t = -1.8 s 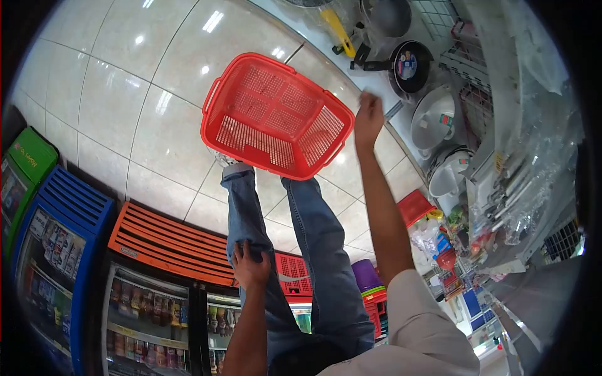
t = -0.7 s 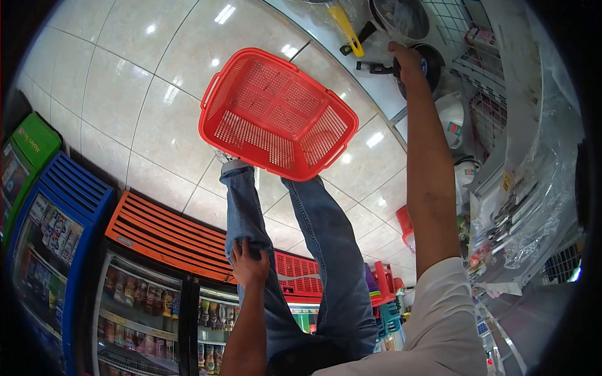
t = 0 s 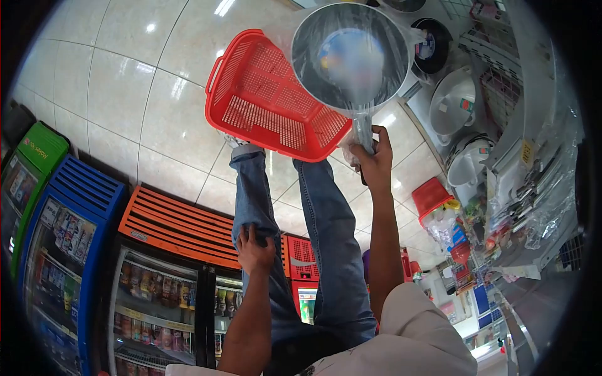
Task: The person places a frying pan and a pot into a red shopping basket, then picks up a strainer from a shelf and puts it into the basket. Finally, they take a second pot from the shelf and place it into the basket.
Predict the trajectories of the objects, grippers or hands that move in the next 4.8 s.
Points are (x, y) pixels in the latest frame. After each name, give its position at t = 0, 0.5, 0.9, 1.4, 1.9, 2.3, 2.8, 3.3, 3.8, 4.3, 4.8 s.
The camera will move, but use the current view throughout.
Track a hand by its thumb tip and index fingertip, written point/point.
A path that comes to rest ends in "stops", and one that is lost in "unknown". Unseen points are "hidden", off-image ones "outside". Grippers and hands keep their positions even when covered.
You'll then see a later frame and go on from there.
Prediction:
plastic-wrapped dark frying pan: (350, 57) (290, 86) (277, 78) (268, 73) stops
red frying pan with black interior: (430, 45) (430, 45) (430, 45) (430, 45) (430, 45) (430, 45) (430, 45) (430, 45) (429, 45) (427, 43) (406, 58)
left hand: (267, 239)/(251, 225) (266, 240)/(250, 226) (264, 239)/(248, 226) (264, 239)/(249, 226) (266, 239)/(251, 226) (265, 239)/(251, 225) (266, 239)/(251, 225) (268, 238)/(252, 225) (268, 238)/(252, 224) (267, 239)/(252, 225) (313, 186)/(301, 165)
right hand: (354, 146)/(364, 131) (326, 138)/(338, 125) (301, 118)/(308, 104) (297, 108)/(302, 97) (303, 117)/(300, 109) (302, 121)/(307, 115) (301, 116)/(305, 112) (379, 32)/(380, 45) (387, 31)/(392, 40) (395, 48)/(397, 49) (371, 128)/(370, 127)

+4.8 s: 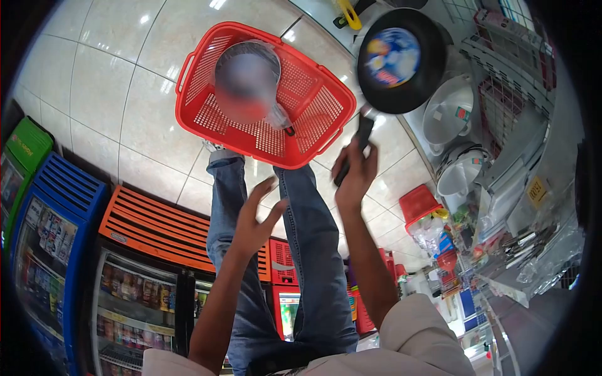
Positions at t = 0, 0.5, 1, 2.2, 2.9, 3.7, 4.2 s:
red frying pan with black interior: (402, 61) (246, 85) (282, 141) (153, 197) hidden hidden hidden
clear plastic bag: (453, 64) (453, 64) (442, 69) hidden hidden hidden hidden
left hand: (286, 204)/(275, 179) (278, 153)/(273, 173) (300, 200)/(293, 210) (248, 341)/(236, 335) unknown
right hand: (355, 142)/(355, 140) (373, 120)/(376, 117) (425, 79)/(430, 73) (295, 373)/outside unknown

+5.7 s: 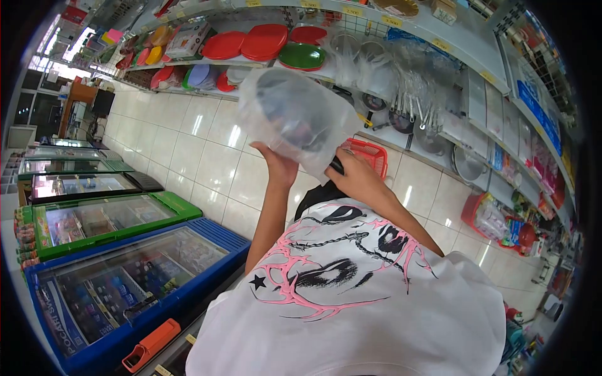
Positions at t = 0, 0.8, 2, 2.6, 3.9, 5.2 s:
red shopping basket: (357, 160) (357, 160) (357, 160) (357, 160) (357, 160) (318, 147)
red frying pan with black interior: (293, 110) (277, 124) (346, 170) (345, 161) (343, 163) (303, 143)
clear plastic bag: (297, 117) (296, 130) (359, 178) (353, 165) (350, 167) (311, 147)
right hand: (328, 167)/(333, 151) (333, 168)/(345, 158) (372, 194)/(372, 197) (361, 175)/(363, 178) (361, 178)/(364, 177) (347, 157)/(352, 159)

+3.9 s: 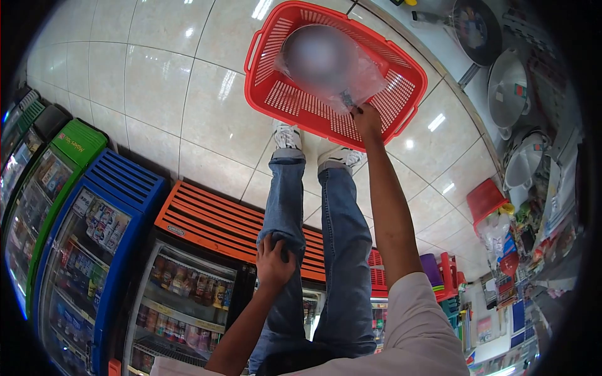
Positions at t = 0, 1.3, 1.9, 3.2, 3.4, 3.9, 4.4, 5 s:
red shopping basket: (336, 75) (251, 28) (204, 13) (195, 3) stops
red frying pan with black interior: (318, 57) (198, 6) stops
clear plastic bag: (331, 68) (105, 9) stops
left hand: (289, 254)/(282, 242) (219, 215)/(213, 203) (205, 207)/(202, 197) (227, 196)/(222, 190) (229, 198)/(223, 192) (225, 201)/(220, 193) (223, 203)/(219, 195) (222, 207)/(218, 199)
right hand: (350, 108)/(356, 105) (327, 59)/(338, 65) (289, 29)/(306, 34) outside outside outside (383, 52)/(370, 54) (269, 61)/(277, 60)

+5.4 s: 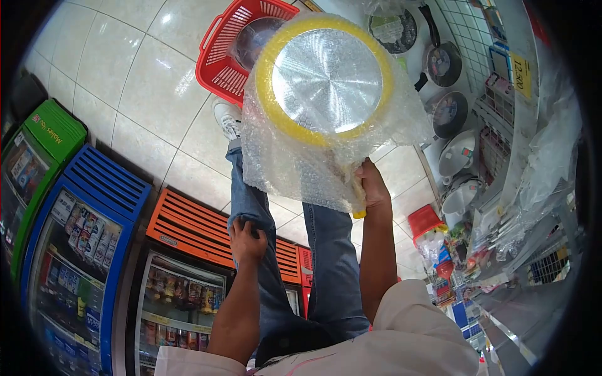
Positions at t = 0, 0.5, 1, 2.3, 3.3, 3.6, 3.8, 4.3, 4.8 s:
yellow pan in bubble wrap: (324, 80) (329, 77) (330, 69) (329, 38) (315, 52) (257, 63) (253, 47) (261, 43) (261, 44)
right hand: (353, 168)/(339, 147) (355, 168)/(341, 145) (339, 158)/(336, 147) (356, 133)/(374, 106) (331, 128)/(340, 113) (290, 113)/(295, 92) (275, 93)/(280, 75) (277, 83)/(282, 68) (278, 81)/(280, 67)

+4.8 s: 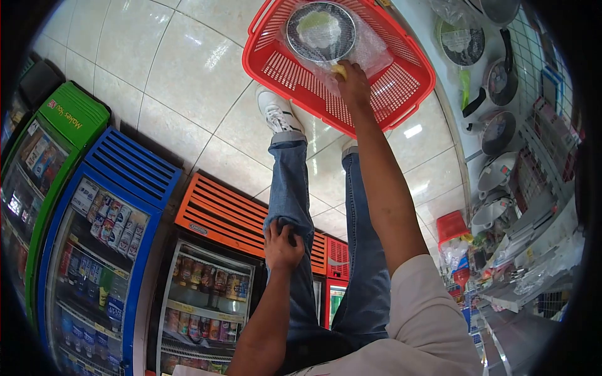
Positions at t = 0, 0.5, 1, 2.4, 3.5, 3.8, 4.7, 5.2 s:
silver saucepan with black handle: (499, 8) (499, 8) (499, 8) (499, 8) outside hidden (413, 71) (422, 83)
left hand: (295, 237)/(289, 228) (296, 237)/(290, 228) (295, 237)/(289, 228) (295, 237)/(289, 228) (308, 237)/(300, 228) (308, 237)/(301, 228) (284, 235)/(276, 222) (284, 234)/(277, 221)
right hand: (336, 76)/(340, 61) (346, 91)/(350, 77) (346, 89)/(350, 78) (339, 87)/(350, 83) (496, 33)/(505, 31) (508, 42)/(513, 41) (374, 173)/(390, 166) (379, 171)/(393, 167)

